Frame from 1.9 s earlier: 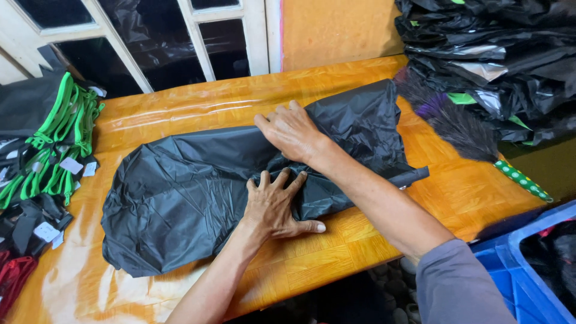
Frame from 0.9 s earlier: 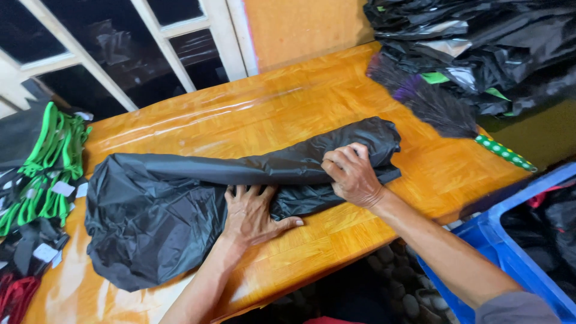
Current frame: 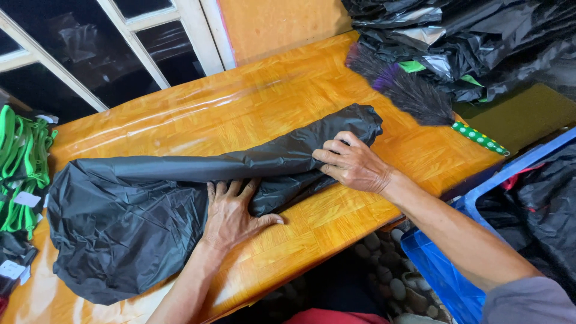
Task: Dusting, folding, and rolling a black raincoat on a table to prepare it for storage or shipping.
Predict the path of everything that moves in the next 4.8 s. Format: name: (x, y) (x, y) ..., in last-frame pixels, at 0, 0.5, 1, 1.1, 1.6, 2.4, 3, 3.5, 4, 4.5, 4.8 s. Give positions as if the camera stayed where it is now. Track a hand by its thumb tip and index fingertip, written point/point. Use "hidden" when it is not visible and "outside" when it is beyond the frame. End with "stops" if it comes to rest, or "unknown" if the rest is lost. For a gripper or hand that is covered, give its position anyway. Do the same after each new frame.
black raincoat: (216, 184) (218, 185) (235, 187) (240, 182) (244, 182) (248, 181) (245, 185) (245, 185) (246, 188) (241, 188) (240, 190)
left hand: (284, 220)/(261, 176) (279, 218)/(257, 178) (201, 197)/(192, 185) (165, 201)/(162, 193) (31, 192)/(105, 204) (157, 182)/(171, 161) (209, 254)/(176, 223) (196, 223)/(176, 224) (173, 239)/(176, 239) (174, 244)/(120, 207) (178, 226)/(113, 219)
right hand: (317, 168)/(324, 166) (319, 184)/(330, 178) (326, 182)/(326, 179) (328, 180)/(326, 177) (330, 179)/(328, 175) (329, 178)/(326, 176) (327, 181)/(328, 180) (327, 182)/(327, 180) (333, 182)/(330, 182) (336, 174)/(315, 165) (332, 194)/(317, 158)

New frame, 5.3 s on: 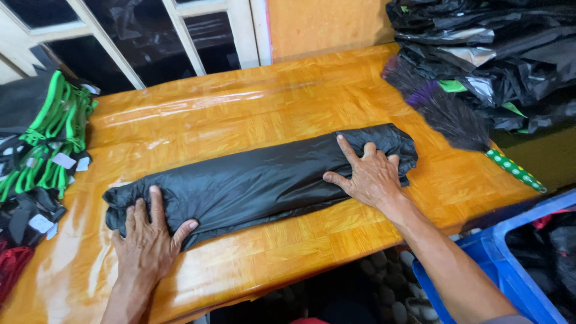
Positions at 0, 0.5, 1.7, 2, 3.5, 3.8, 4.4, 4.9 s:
black raincoat: (264, 184) (268, 186) (264, 177) (263, 176) (281, 215) (282, 218) (284, 213) (277, 208)
left hand: (195, 225)/(155, 193) (167, 240)/(185, 219) (188, 233)/(189, 205) (206, 237)/(185, 203) (167, 238)/(163, 205) (163, 249)/(148, 235) (165, 221)/(167, 209) (154, 222)/(162, 223)
right hand: (327, 178)/(339, 138) (340, 184)/(329, 178) (350, 172)/(329, 162) (349, 166)/(332, 157) (310, 170)/(325, 167) (309, 168)/(328, 166) (309, 173)/(330, 169) (305, 168)/(326, 169)

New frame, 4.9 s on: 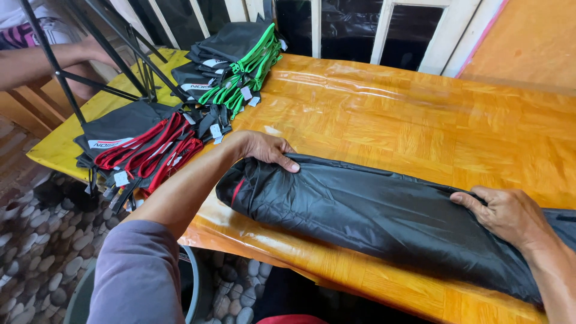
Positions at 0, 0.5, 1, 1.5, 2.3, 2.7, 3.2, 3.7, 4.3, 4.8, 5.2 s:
black raincoat: (405, 221) (412, 219) (391, 208) (376, 204) (422, 204) (377, 219) (391, 212) (397, 217) (367, 212) (393, 221) (396, 219)
left hand: (297, 171)/(297, 174) (257, 106)/(255, 103) (280, 142)/(272, 124) (229, 177)/(227, 176) (298, 146)/(298, 119) (436, 206)/(436, 176) (422, 232)/(445, 203) (423, 232)/(446, 199) (423, 209)/(432, 191) (361, 176)/(349, 171) (323, 183)/(315, 162)
right hand: (455, 199)/(479, 212) (447, 196)/(470, 210) (458, 199)/(466, 198) (469, 191)/(486, 207) (464, 197)/(488, 208) (452, 208)/(469, 220) (454, 203)/(473, 181) (480, 233)/(500, 204) (477, 211)/(480, 194) (414, 208)/(414, 185) (421, 201)/(426, 197)

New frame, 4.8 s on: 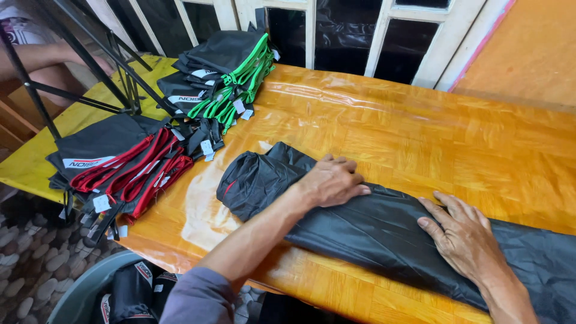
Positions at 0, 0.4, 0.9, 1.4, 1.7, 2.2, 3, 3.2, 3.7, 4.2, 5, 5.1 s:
black raincoat: (400, 236) (406, 235) (413, 236) (405, 233) (406, 237) (377, 229) (362, 226) (401, 239) (407, 238) (411, 225) (374, 223) (378, 219)
left hand: (369, 191)/(355, 184) (331, 199)/(321, 175) (332, 177)/(322, 162) (321, 171)/(301, 171) (322, 171)/(315, 159) (421, 219)/(433, 180) (429, 265)/(440, 212) (423, 266)/(438, 212) (422, 267)/(436, 205) (327, 185)/(319, 167) (512, 240)/(513, 206) (496, 240)/(507, 206)
right hand: (421, 223)/(420, 199) (428, 216)/(433, 212) (433, 208)/(440, 210) (426, 207)/(444, 218) (420, 207)/(443, 212) (420, 209)/(434, 209) outside unknown

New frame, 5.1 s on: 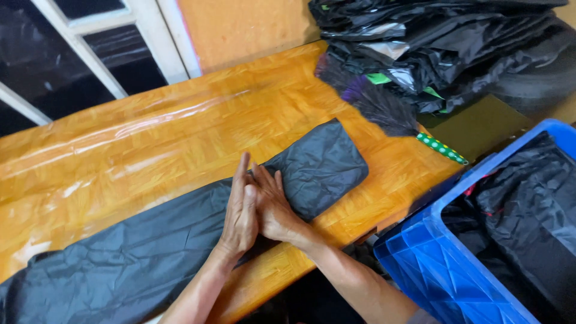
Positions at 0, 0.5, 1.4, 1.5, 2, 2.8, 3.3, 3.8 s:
black raincoat: (176, 236) (184, 241) (158, 258) (155, 256) (151, 260) (158, 252) (151, 263) (144, 264)
left hand: (250, 186)/(246, 155) (307, 211)/(307, 179) (295, 213)/(283, 185) (279, 186)/(275, 159) (266, 168)/(265, 138) (272, 176)/(278, 164) (258, 211)/(269, 185) (257, 212)/(270, 190)
right hand: (247, 211)/(241, 176) (354, 152)/(372, 151) (277, 212)/(306, 150) (278, 201)/(295, 155) (272, 208)/(275, 183) (267, 211)/(266, 187) (267, 211)/(270, 181) (276, 196)/(275, 190)

